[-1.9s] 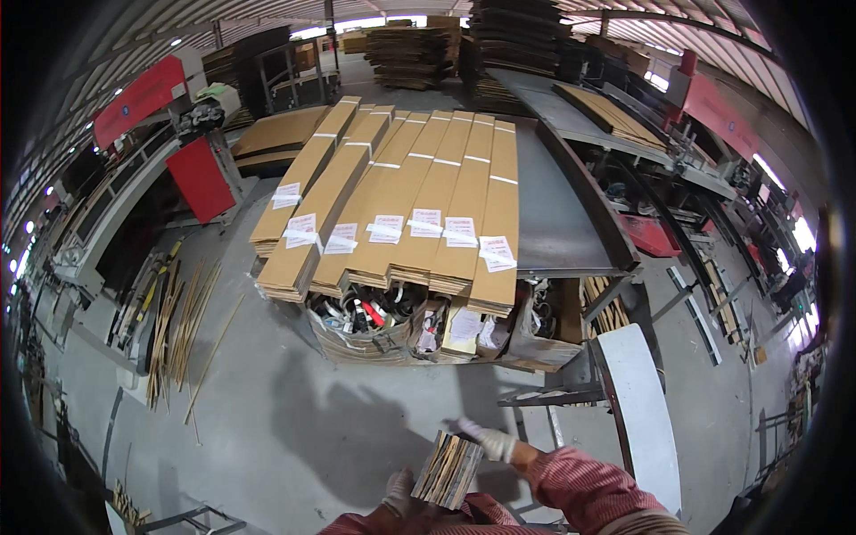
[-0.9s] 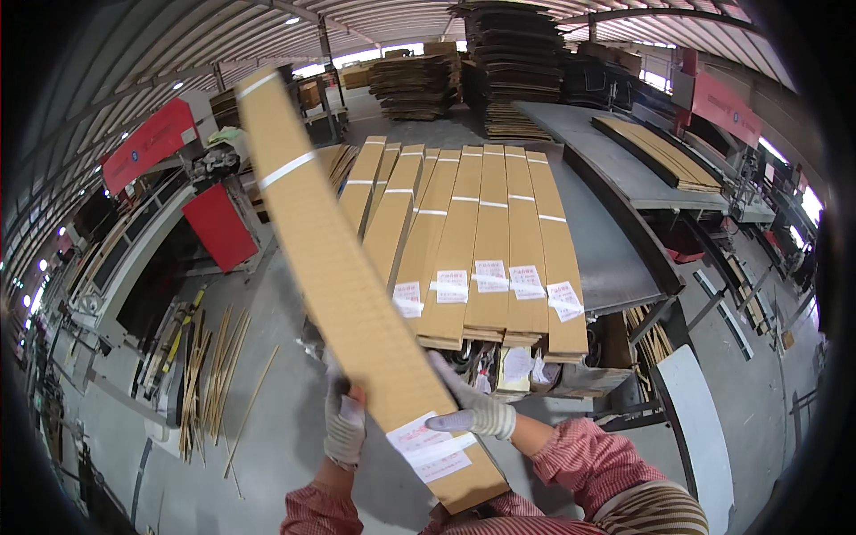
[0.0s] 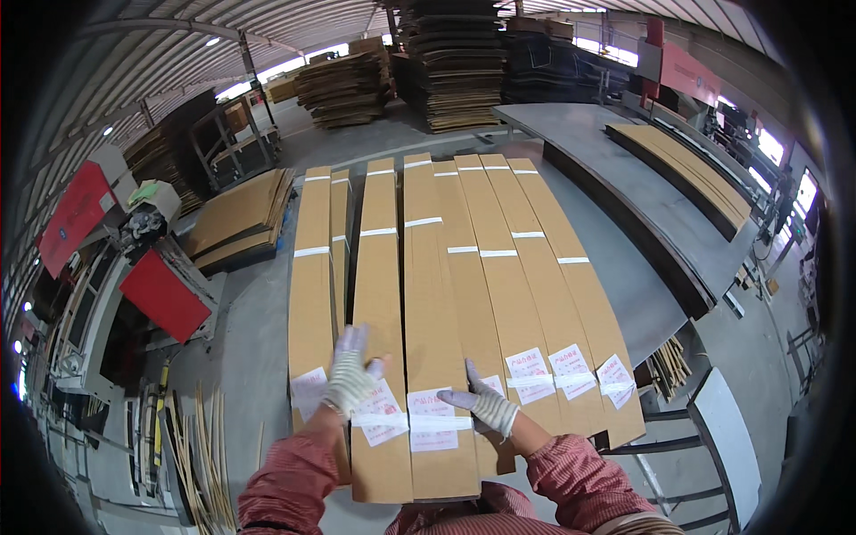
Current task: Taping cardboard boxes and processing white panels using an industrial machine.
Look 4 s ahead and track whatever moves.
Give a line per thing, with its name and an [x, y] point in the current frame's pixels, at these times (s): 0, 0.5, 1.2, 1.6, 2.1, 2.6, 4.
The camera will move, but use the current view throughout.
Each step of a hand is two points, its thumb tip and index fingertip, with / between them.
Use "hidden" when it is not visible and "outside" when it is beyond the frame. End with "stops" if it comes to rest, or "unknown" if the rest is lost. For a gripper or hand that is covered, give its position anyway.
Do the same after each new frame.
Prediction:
strapped cardboard bundle: [432, 314] [426, 297] [429, 310] stops
strapped cardboard bundle: [312, 305] [325, 304] [334, 287] [369, 299] stops
strapped cardboard bundle: [546, 290] [546, 290] [546, 290] [537, 291] [573, 344] [578, 334] [615, 397]
strapped cardboard bundle: [587, 292] [587, 292] [587, 292] [582, 297] [617, 358] [626, 336] [627, 393]
left hand: [384, 359]/[360, 323] [315, 299]/[308, 292] [328, 293]/[316, 273] [562, 442]/[577, 394] [575, 475]/[560, 448] [574, 456]/[540, 430] outside/[613, 526]
right hand: [443, 397]/[471, 362] [441, 396]/[470, 361] [503, 384]/[519, 358] [626, 391]/[616, 392] [647, 454]/[631, 432] [641, 403]/[618, 388] outside

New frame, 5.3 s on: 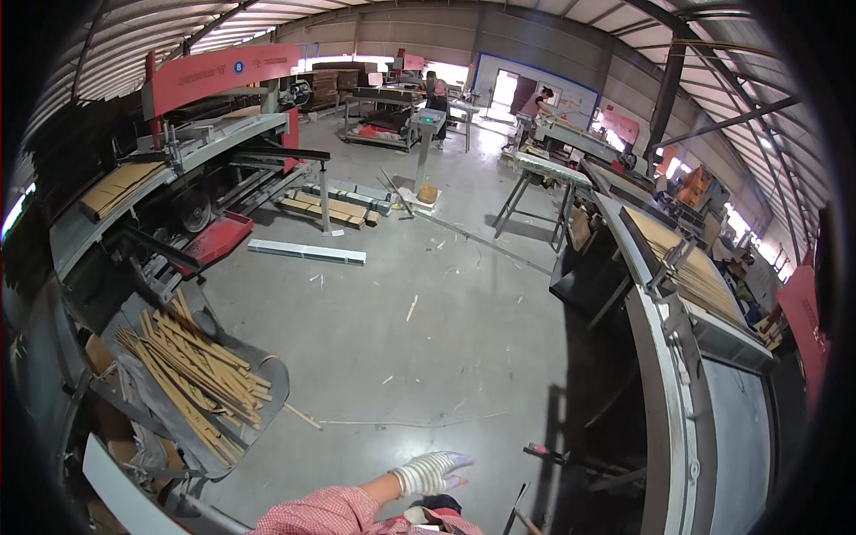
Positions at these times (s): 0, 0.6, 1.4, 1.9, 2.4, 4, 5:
long dark bar with red handle: hidden hidden hidden [247, 94] [247, 94] [235, 119] [314, 161]
left hand: [459, 478]/[465, 458] [305, 397]/[309, 401] [306, 225]/[304, 232] [283, 227]/[285, 235] [285, 216]/[286, 223] [270, 252]/[267, 255] [286, 124]/[294, 125]
right hand: [520, 534]/outside [477, 324]/[479, 327] [428, 227]/[431, 227] [362, 140]/[363, 145] [284, 124]/[282, 126] [263, 122]/[270, 125] [381, 133]/[382, 138]

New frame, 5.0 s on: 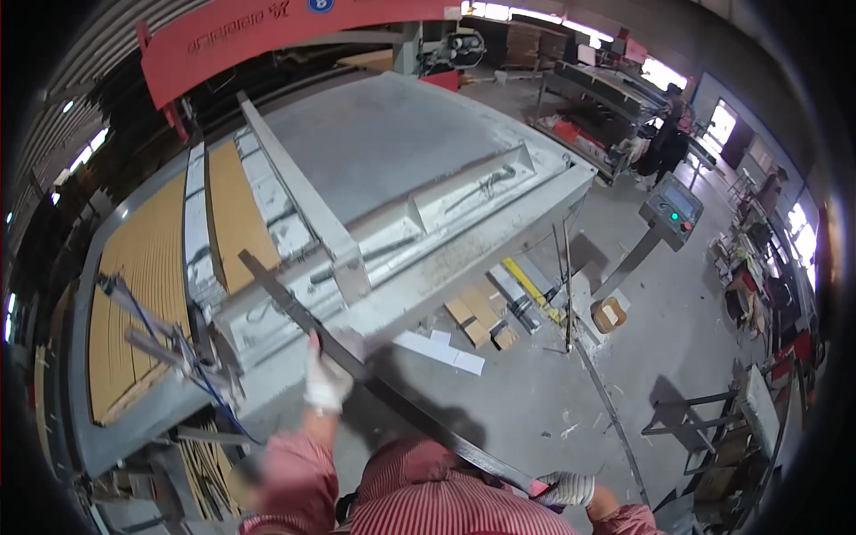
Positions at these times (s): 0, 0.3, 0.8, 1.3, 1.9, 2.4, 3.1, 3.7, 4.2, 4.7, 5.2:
long dark bar with red handle: [391, 396] [434, 426] [472, 417] [410, 362] [397, 354] stops
taped bundle of white panels: [171, 227] [171, 227] [171, 227] [171, 227] [171, 227] [171, 227] [171, 227] [171, 227] [127, 214] [132, 248] [167, 386]
left hand: [311, 329]/[335, 335] [417, 383]/[422, 392] [450, 387]/[451, 390] [457, 415]/[457, 415] [452, 484]/[449, 484] [452, 489]/[452, 489] [347, 498]/[353, 500] [291, 477]/[294, 474] [300, 488]/[300, 488] [309, 497]/[309, 496] outside
right hand: [532, 504]/[531, 500] [569, 495]/[579, 489] [559, 460]/[568, 448] [482, 398]/[483, 392] [513, 403]/[516, 402] [491, 397]/[495, 396] [413, 366]/[416, 361] [213, 261]/[216, 254] [160, 228]/[169, 208] [175, 254]/[185, 238] [284, 425]/[282, 362]

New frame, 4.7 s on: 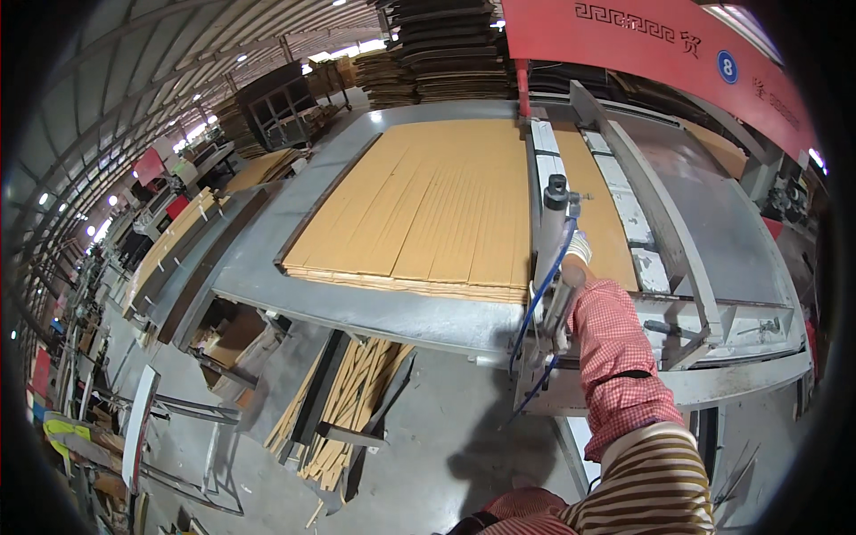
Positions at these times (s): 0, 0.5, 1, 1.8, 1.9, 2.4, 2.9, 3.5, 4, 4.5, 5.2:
taped bundle of white panels: [551, 181] [566, 420] outside hidden outside hidden hidden hidden hidden hidden hidden
right hand: [561, 232]/[578, 227] [607, 526]/[653, 459] unknown

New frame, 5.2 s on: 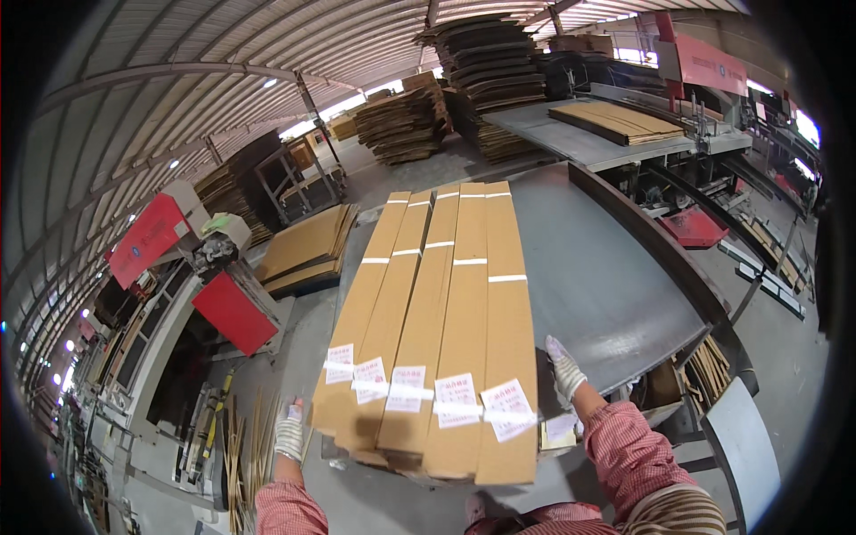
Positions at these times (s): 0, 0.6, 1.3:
strapped cardboard bundle: [508, 318] [503, 302] [515, 300]
left hand: [296, 400]/[295, 396] [333, 353]/[341, 354] [348, 351]/[358, 356]
right hand: [548, 340]/[545, 339] [524, 320]/[511, 329] [552, 320]/[535, 331]

